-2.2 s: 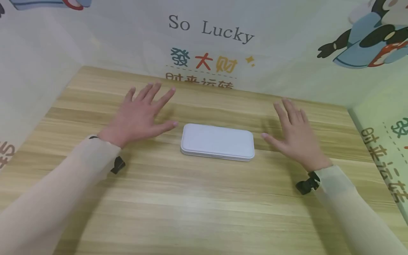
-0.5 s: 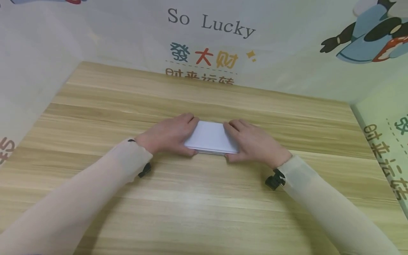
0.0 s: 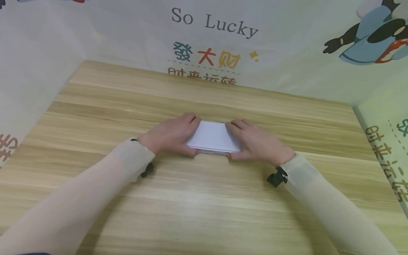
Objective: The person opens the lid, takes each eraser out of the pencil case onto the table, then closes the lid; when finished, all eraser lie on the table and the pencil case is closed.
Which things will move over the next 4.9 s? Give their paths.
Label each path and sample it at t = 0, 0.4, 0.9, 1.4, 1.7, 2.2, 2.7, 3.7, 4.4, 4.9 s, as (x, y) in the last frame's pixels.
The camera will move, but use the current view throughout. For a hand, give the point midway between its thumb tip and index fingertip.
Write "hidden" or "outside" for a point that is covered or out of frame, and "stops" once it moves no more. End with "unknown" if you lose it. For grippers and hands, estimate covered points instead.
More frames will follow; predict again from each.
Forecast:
white pencil case lid: (214, 136) (215, 134) (220, 133) (223, 125) (224, 119) (224, 110) stops
left hand: (195, 136) (196, 135) (194, 134) (193, 133) (192, 130) (192, 128) (191, 131) stops
right hand: (221, 139) (222, 137) (231, 138) (245, 132) (248, 122) (252, 105) (248, 107) (248, 111) (231, 132) (229, 135)

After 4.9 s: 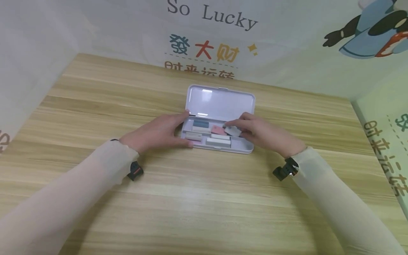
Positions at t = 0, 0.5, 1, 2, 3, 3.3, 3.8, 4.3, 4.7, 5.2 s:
small white eraser with dark mark: (233, 131) (233, 128) (241, 117) (274, 117) (279, 114) stops
right hand: (227, 131) (228, 128) (235, 120) (266, 118) (270, 116) (270, 116) (269, 116) (252, 116) (227, 127) (221, 130)

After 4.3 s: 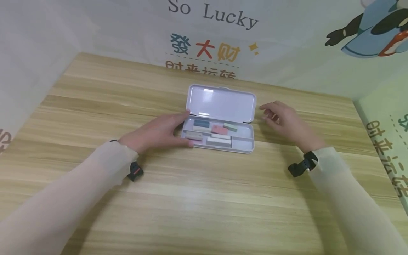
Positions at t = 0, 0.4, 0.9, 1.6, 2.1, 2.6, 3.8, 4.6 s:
small pale green eraser: (231, 127) (231, 127) (233, 126) (235, 124) (247, 115) (270, 113) (294, 116) hidden
right hand: (253, 115) (228, 126) (222, 130) (229, 125) (240, 118) (262, 115) (284, 117) (266, 114)

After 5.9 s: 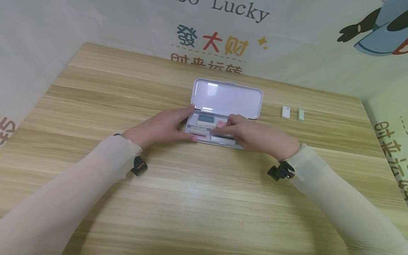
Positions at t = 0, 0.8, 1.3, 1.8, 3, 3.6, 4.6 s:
medium white eraser: (224, 135) (226, 130) (251, 111) (298, 109) (319, 118) stops
right hand: (216, 134) (221, 129) (245, 113) (288, 111) (309, 120) (308, 112) (220, 139)

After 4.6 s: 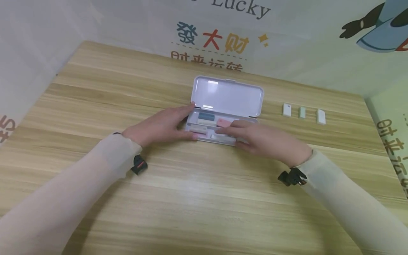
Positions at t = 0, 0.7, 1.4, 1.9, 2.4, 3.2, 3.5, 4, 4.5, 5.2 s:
long white eraser: (223, 138) (221, 139) (225, 130) (246, 126) (281, 121) (338, 120) (340, 122) (339, 122) stops
right hand: (220, 137) (214, 139) (221, 129) (241, 126) (274, 122) (327, 120) (329, 120) (330, 119) (329, 119) (327, 120)

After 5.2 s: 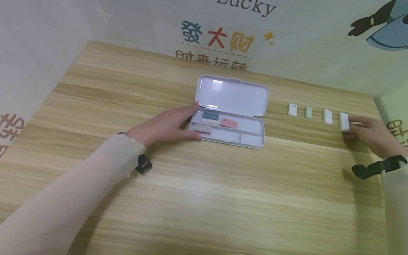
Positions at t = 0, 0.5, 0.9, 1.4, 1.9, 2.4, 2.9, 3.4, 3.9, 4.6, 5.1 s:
pink eraser: (229, 123) (229, 123) (229, 123) (229, 123) (229, 123) (229, 123) (231, 123) (240, 118) (285, 112) (346, 120) (360, 124)
right hand: (334, 120) (322, 106) (259, 114) (227, 122) (222, 124) (222, 124) (224, 124) (234, 119) (275, 114) (333, 119) (348, 125)

